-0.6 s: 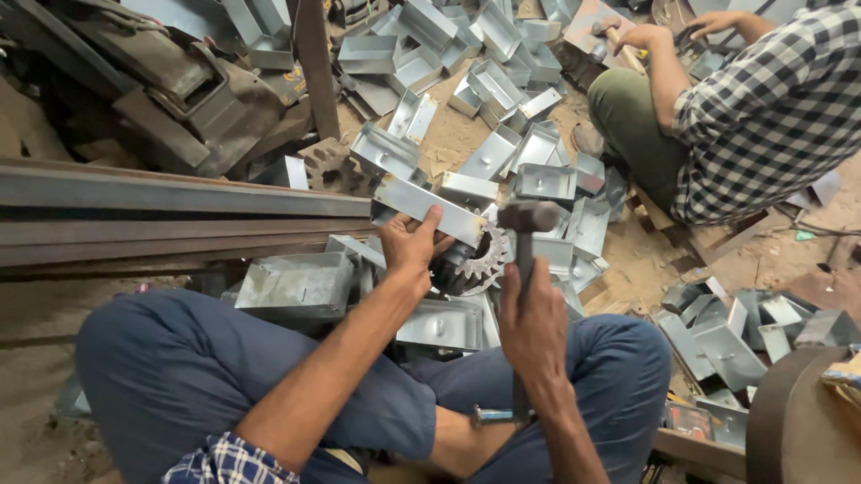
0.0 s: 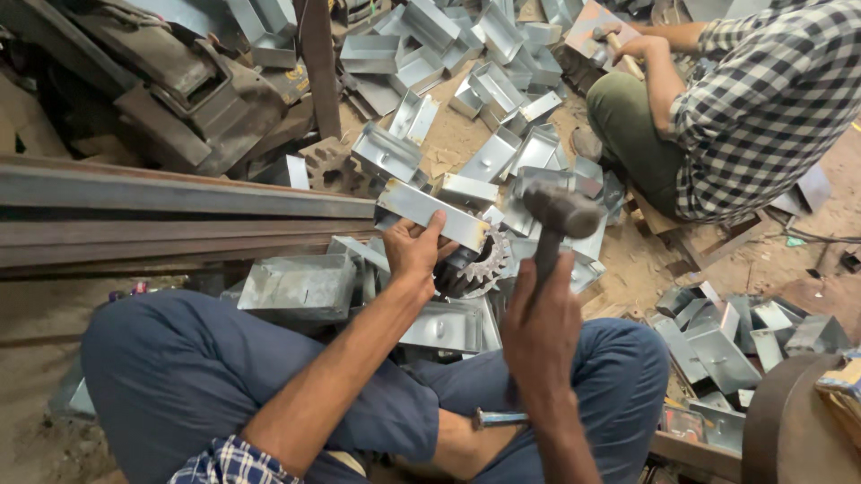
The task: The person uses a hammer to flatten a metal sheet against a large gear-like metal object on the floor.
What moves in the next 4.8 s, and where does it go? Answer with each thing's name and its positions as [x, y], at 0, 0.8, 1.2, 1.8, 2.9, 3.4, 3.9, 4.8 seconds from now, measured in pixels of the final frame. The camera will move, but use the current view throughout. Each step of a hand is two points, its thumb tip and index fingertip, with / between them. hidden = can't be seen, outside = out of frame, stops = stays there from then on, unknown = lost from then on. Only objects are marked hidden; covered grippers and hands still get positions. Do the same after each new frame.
galvanized sheet metal box: [430, 216] [420, 216] [418, 218] [417, 216] [478, 230] [510, 254] [489, 242] [475, 208]
steel hammer: [546, 258] [530, 274] [496, 253] [521, 216] [546, 277] [575, 282] [581, 274] [552, 273]
left hand: [440, 214]/[443, 215] [427, 212]/[428, 218] [427, 214]/[428, 220] [425, 212]/[427, 218] [481, 229]/[491, 233] [496, 284]/[523, 215] [488, 295]/[487, 204] [490, 255]/[444, 178]
right hand: [519, 267]/[529, 271] [527, 271]/[520, 286] [490, 252]/[501, 249] [512, 226]/[517, 235] [525, 263]/[525, 267] [542, 274]/[563, 268] [554, 289]/[558, 271] [546, 274]/[538, 284]

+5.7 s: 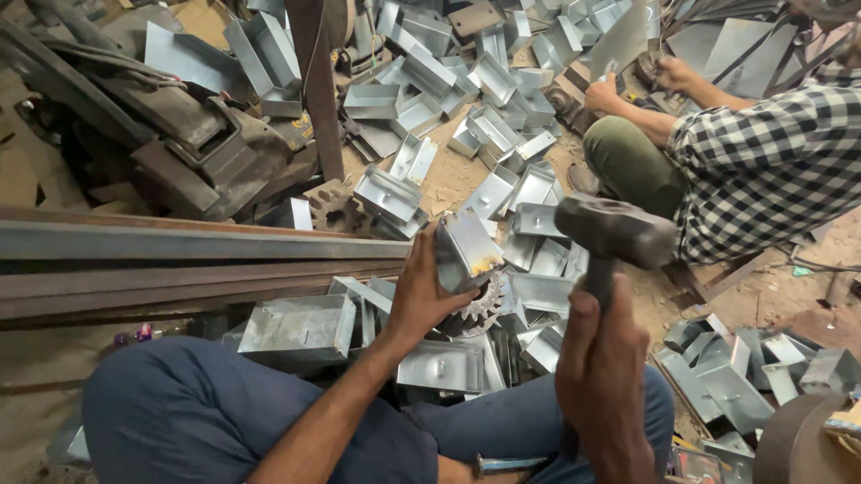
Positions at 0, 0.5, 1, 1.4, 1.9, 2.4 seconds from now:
steel hammer: [599, 285] [550, 294] [555, 294] [525, 309] [515, 299] [515, 293]
right hand: [577, 298]/[572, 306] [537, 311]/[545, 317] [544, 311]/[549, 316] [517, 330]/[534, 335] [509, 319]/[529, 321] [513, 314]/[529, 310]

